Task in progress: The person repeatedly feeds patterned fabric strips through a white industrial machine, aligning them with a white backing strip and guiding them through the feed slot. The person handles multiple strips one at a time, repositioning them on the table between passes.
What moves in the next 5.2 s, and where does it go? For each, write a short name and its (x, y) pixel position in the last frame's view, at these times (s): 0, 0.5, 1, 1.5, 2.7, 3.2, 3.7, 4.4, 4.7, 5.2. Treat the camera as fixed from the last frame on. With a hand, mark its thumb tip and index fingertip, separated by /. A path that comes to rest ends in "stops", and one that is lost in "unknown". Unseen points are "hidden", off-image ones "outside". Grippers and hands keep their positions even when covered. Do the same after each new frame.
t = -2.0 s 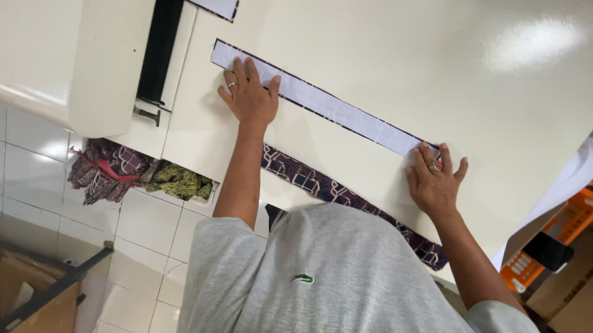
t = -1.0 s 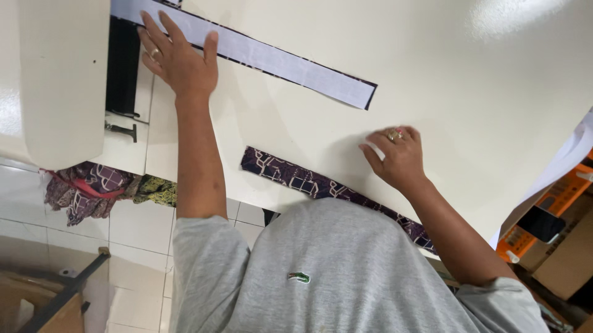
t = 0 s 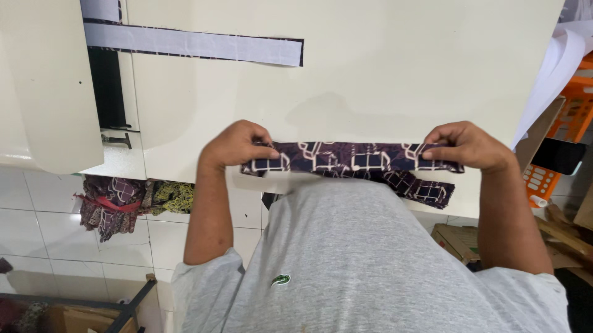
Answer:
purple patterned fabric strip: (350, 157) (331, 107) (333, 99) stops
white backing strip: hidden hidden hidden hidden (385, 192) (332, 147) (332, 103) (336, 102) (338, 100) (332, 98)
purple patterned fabric strip: (417, 189) (417, 189) (417, 189) (337, 171) (337, 166) stops
left hand: (276, 155)/(270, 150) (220, 93)/(209, 87) (262, 132)/(243, 128) (272, 150)/(253, 145) (385, 203)/(372, 174) (225, 152)/(219, 146) (218, 96)/(208, 93) (218, 100)/(207, 98) (218, 100)/(212, 96) (247, 104)/(222, 97)
right hand: (426, 154)/(422, 152) (444, 116)/(451, 106) (406, 166)/(422, 153) (470, 196)/(465, 192) (426, 199)/(418, 182) (443, 152)/(440, 145) (443, 107)/(453, 105) (445, 104)/(460, 102) (455, 104)/(467, 99) (457, 103)/(472, 102)

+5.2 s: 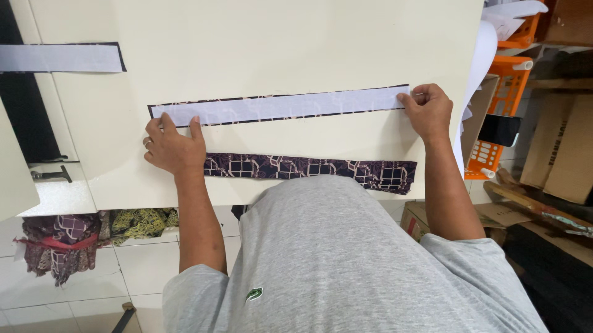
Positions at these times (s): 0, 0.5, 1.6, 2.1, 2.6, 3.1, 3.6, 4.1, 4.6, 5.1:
purple patterned fabric strip: (280, 96) (236, 119) (93, 131) (67, 118) (100, 126) stops
white backing strip: (280, 106) (227, 125) (81, 137) (62, 120) (100, 126) stops
purple patterned fabric strip: (298, 168) (298, 168) (298, 168) (298, 168) (298, 168) (299, 172) (289, 176) (283, 176) (286, 108) (278, 60)
left hand: (195, 121)/(166, 117) (188, 118)/(148, 114) (59, 96)/(18, 111) (127, 110)/(80, 109) (290, 172)/(276, 144) (276, 180)/(272, 175) (198, 182)/(185, 179) (165, 170)/(166, 171) (134, 110)/(135, 112) (175, 69)/(139, 46)
right hand: (402, 96)/(414, 93) (375, 120)/(369, 113) (266, 134)/(263, 115) (292, 158)/(300, 147) (326, 177)/(323, 172) (331, 188)/(337, 175) (377, 195)/(378, 185) (377, 183)/(378, 180) (408, 113)/(410, 111) (427, 61)/(442, 52)

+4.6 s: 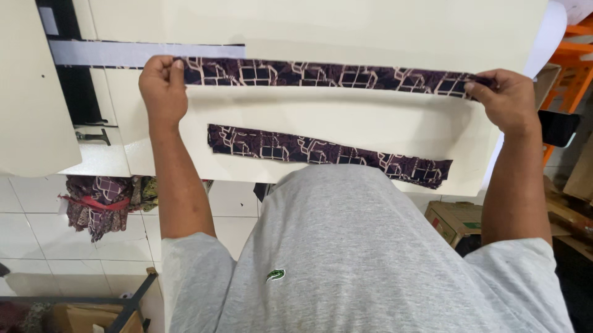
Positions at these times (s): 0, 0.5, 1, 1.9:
purple patterned fabric strip: (329, 75) (328, 17) stops
white backing strip: hidden hidden (542, 67) (375, 128)
left hand: (179, 64)/(180, 67) (221, 24)/outside (237, 39)/(209, 13) (318, 130)/(307, 125)
right hand: (467, 85)/(470, 83) (498, 24)/(519, 15) (543, 55)/(564, 53) (434, 150)/(430, 132)

